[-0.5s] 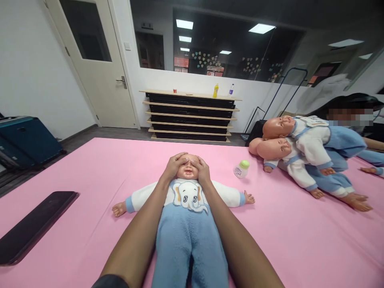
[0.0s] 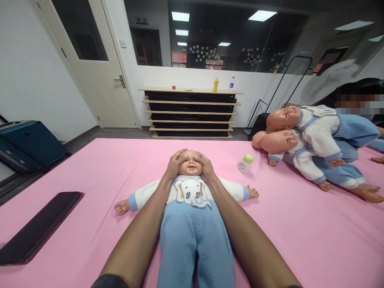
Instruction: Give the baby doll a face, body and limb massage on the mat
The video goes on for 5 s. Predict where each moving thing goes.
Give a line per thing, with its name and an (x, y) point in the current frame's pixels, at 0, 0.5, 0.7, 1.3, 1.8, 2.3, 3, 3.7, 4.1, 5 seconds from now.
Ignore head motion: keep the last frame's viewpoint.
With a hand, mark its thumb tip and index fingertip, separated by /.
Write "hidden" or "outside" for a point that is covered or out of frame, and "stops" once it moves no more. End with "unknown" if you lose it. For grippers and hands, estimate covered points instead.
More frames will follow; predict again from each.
left hand: (186, 156)/(187, 150) (186, 157)/(186, 151) (186, 158)/(186, 151) (186, 157)/(186, 151) (187, 158)/(186, 151) (184, 156)/(186, 151) (179, 155)/(185, 152) (187, 166)/(183, 152) (191, 171)/(183, 151) (187, 170)/(183, 151)

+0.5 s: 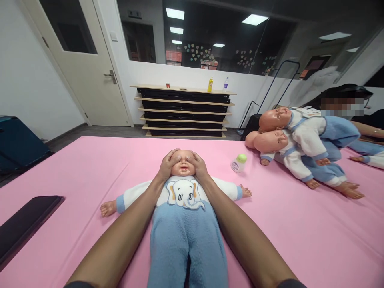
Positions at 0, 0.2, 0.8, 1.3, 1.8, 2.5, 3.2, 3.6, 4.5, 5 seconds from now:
left hand: (181, 157)/(181, 150) (181, 158)/(180, 151) (181, 158)/(181, 151) (181, 158)/(181, 151) (178, 156)/(181, 151) (173, 155)/(179, 152) (181, 167)/(177, 152) (185, 171)/(178, 151) (181, 171)/(178, 151) (181, 171)/(177, 150)

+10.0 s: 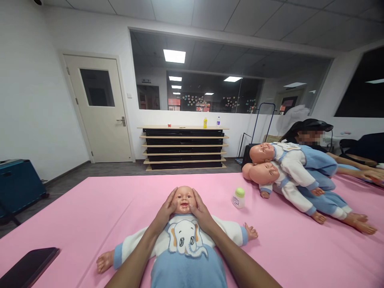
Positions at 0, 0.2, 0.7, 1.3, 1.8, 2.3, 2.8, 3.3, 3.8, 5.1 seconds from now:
left hand: (179, 203)/(177, 188) (182, 209)/(177, 188) (184, 210)/(177, 188) (183, 208)/(178, 188) (182, 206)/(177, 188) (183, 208)/(178, 187) (183, 207)/(177, 187) (182, 209)/(177, 187) stops
right hand: (189, 206)/(194, 189) (186, 213)/(194, 189) (186, 211)/(194, 189) (187, 210)/(194, 189) (187, 210)/(194, 189) (186, 213)/(194, 189) (187, 211)/(194, 189) (186, 213)/(194, 189) (188, 210)/(194, 189) (188, 211)/(194, 189)

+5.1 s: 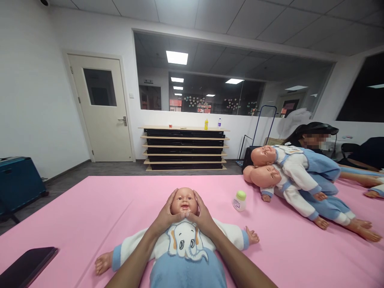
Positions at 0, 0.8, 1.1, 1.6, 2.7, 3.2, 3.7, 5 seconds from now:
right hand: (189, 212)/(195, 191) (191, 210)/(194, 191) (187, 213)/(195, 191) (186, 213)/(195, 191) (191, 205)/(195, 191) (190, 207)/(194, 191) (189, 208)/(195, 191) (187, 212)/(195, 191)

